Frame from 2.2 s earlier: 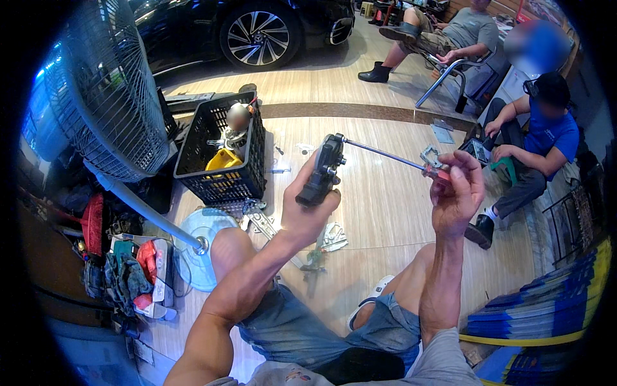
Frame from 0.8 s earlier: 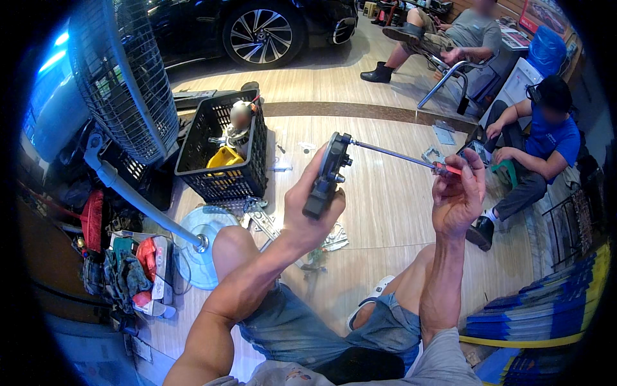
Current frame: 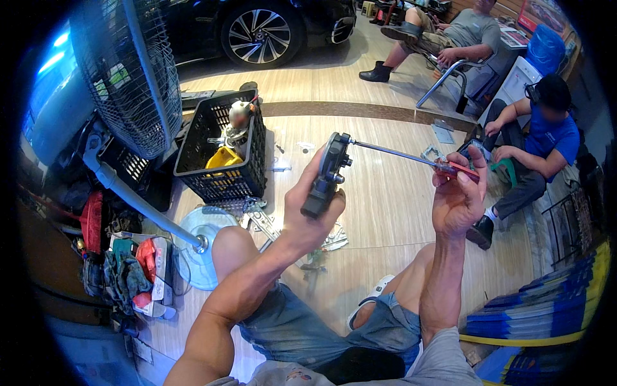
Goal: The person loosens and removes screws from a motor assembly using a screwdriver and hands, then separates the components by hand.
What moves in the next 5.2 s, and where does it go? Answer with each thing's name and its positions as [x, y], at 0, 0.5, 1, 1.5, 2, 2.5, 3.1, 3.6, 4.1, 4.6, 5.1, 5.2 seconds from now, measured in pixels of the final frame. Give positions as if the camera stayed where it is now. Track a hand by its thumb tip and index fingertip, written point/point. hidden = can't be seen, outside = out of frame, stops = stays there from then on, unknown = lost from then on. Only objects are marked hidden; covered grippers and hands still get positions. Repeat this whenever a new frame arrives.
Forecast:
black window motor assembly: [328, 171] [344, 184] [357, 196] stops
red-handled screwdriver: [436, 165] [418, 214] [392, 220] [392, 219] [397, 218] stops
left hand: [339, 195]/[326, 148] [346, 201]/[341, 151] [353, 213]/[358, 162] stops
right hand: [465, 173]/[472, 145] [426, 162]/[416, 157] [395, 169]/[381, 179] [387, 178]/[387, 170] [394, 174]/[388, 170] [396, 171]/[386, 171] [389, 176]/[387, 171] [387, 179]/[389, 172] [386, 182]/[389, 172] [392, 177]/[387, 176] [388, 181]/[391, 172] [388, 181]/[391, 172]

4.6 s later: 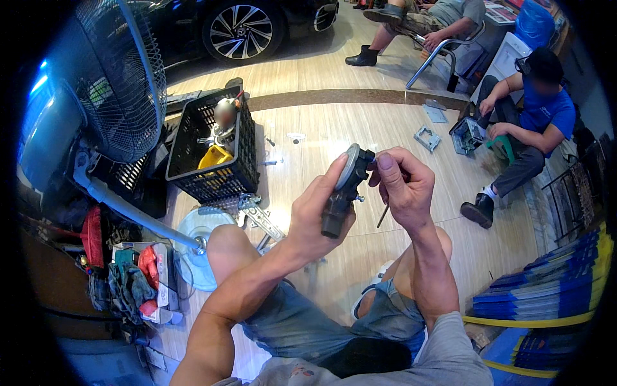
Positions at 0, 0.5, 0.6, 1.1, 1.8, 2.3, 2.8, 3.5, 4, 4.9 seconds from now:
black window motor assembly: [346, 185] [345, 185] [345, 184] [343, 183] [335, 172] [325, 165] [326, 166] [318, 173] [314, 169] [314, 166]
red-handled screwdriver: [388, 206] [388, 205] [388, 205] [387, 205] [390, 205] [383, 184] [377, 189] hidden hidden hidden
left hand: [344, 205]/[342, 153] [345, 204]/[340, 152] [345, 203]/[340, 152] [345, 204]/[341, 151] [344, 199]/[338, 151] [341, 196]/[339, 169] [343, 200]/[340, 161] [335, 199]/[329, 171] [332, 195]/[325, 163] [331, 189]/[327, 172]
right hand: [377, 162]/[373, 162] [374, 168]/[376, 158] [374, 168]/[376, 158] [371, 166]/[376, 153] [372, 164]/[375, 156] [356, 176]/[358, 171] [351, 184]/[351, 173] [334, 178]/[338, 175] stops

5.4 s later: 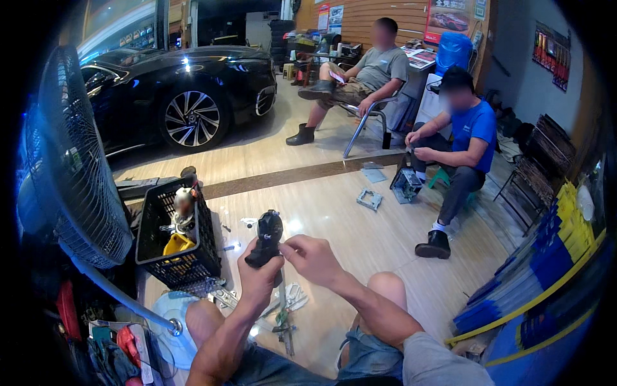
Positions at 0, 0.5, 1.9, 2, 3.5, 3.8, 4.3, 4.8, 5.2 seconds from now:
black window motor assembly: [267, 240] [275, 235] [271, 236] [272, 236] [275, 232] [277, 234] stops
left hand: [284, 259]/[279, 246] [289, 255]/[285, 238] [285, 254]/[281, 234] [287, 255]/[282, 237] stops
right hand: [284, 247]/[287, 247] [290, 244]/[290, 237] [288, 245]/[289, 239] [289, 245]/[288, 238] [295, 242]/[294, 235] [294, 241]/[296, 237] [294, 240]/[298, 241] stops

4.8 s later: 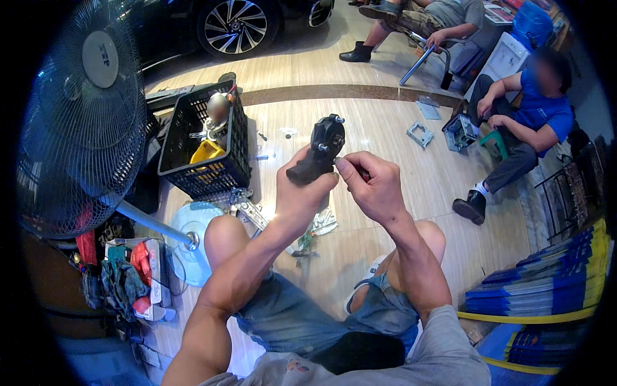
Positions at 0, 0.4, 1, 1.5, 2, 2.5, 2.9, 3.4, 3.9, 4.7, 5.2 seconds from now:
black window motor assembly: [322, 152] [326, 149] [311, 151] [294, 148] [290, 146] [301, 154] [300, 160] [260, 155] [300, 133] [309, 152] [302, 146]
red-handled screwdriver: [365, 176] [368, 172] hidden hidden hidden hidden hidden [323, 202] [356, 195] [371, 215] [381, 195]
left hand: [335, 178]/[332, 155] [335, 173]/[332, 152] [325, 169]/[321, 157] [308, 172]/[306, 160] [298, 170]/[299, 154] [311, 173]/[309, 162] [310, 176]/[308, 163] [306, 160]/[301, 152] [303, 155]/[304, 144] [317, 168]/[316, 162] [311, 157]/[318, 158]
right hand: [340, 162]/[344, 165] [341, 161]/[344, 164] [330, 162]/[335, 163] [318, 163]/[318, 155] [308, 162]/[309, 155] [317, 168]/[318, 165] [316, 170]/[318, 166] [314, 155]/[311, 149] [316, 150]/[314, 149] [324, 159]/[329, 169] [351, 146]/[352, 148]

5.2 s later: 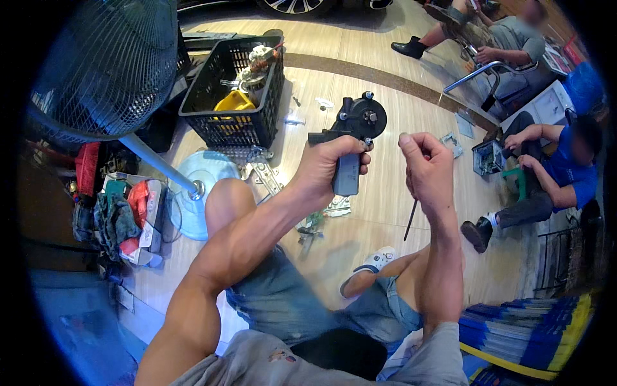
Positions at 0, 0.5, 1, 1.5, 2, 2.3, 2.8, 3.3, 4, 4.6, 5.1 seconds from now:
black window motor assembly: [354, 127] [341, 121] [337, 117] [337, 114] [333, 113] [334, 115] [332, 116] [320, 117] [312, 124] [338, 120] [345, 124]
red-handled screwdriver: [415, 201] [453, 159] [450, 149] [453, 160] [445, 158] [440, 158] [435, 159] [425, 147] [406, 144] [432, 153] [392, 217]
left hand: [360, 142]/[366, 145] [351, 136]/[357, 136] [348, 131]/[353, 133] [347, 130]/[351, 131] [345, 132]/[348, 131] [345, 133]/[348, 133] [349, 133]/[346, 130] [337, 134]/[334, 130] [322, 144]/[320, 142] [351, 136]/[347, 132] [361, 141]/[357, 135]
right hand: [401, 143]/[399, 144] [486, 137]/[494, 111] [504, 157]/[506, 130] [508, 180]/[516, 145] [500, 178]/[504, 146] [494, 172]/[499, 144] [469, 177]/[492, 147] [436, 152]/[466, 132] [410, 158]/[424, 125] [437, 151]/[462, 133] [367, 143]/[367, 134]

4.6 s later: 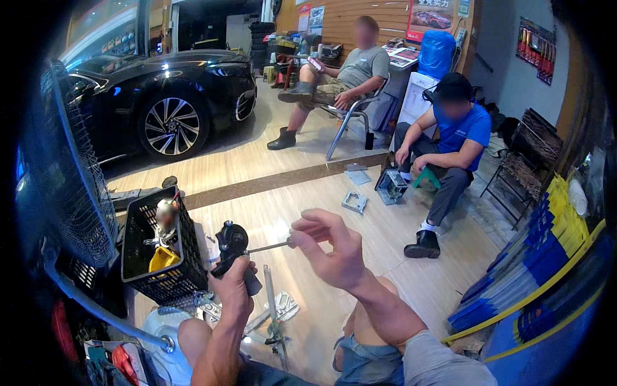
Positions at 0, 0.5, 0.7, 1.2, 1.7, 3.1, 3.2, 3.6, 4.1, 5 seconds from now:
black window motor assembly: [230, 250] [235, 251] [234, 255] [248, 255] [244, 254] [243, 254] [242, 254] [239, 252] [239, 252] [244, 253]
red-handled screwdriver: [291, 242] [308, 297] [303, 299] [315, 295] [306, 293] [300, 290] [299, 290] [299, 291] [298, 290] [288, 267]
left hand: [245, 257]/[242, 255] [252, 258]/[248, 254] [246, 268]/[245, 260] [261, 272]/[258, 257] [257, 275]/[253, 256] [255, 273]/[244, 244] [254, 274]/[244, 245] [252, 273]/[249, 253] [251, 272]/[243, 245] [256, 273]/[243, 243]
right hand: [295, 238]/[304, 213] [256, 257]/[254, 250] [255, 264]/[252, 256] [264, 256]/[269, 259] [259, 256]/[262, 254] [261, 254]/[264, 258] [259, 255]/[261, 257] [260, 255]/[262, 253] [258, 255]/[261, 253] [258, 261]/[257, 249]

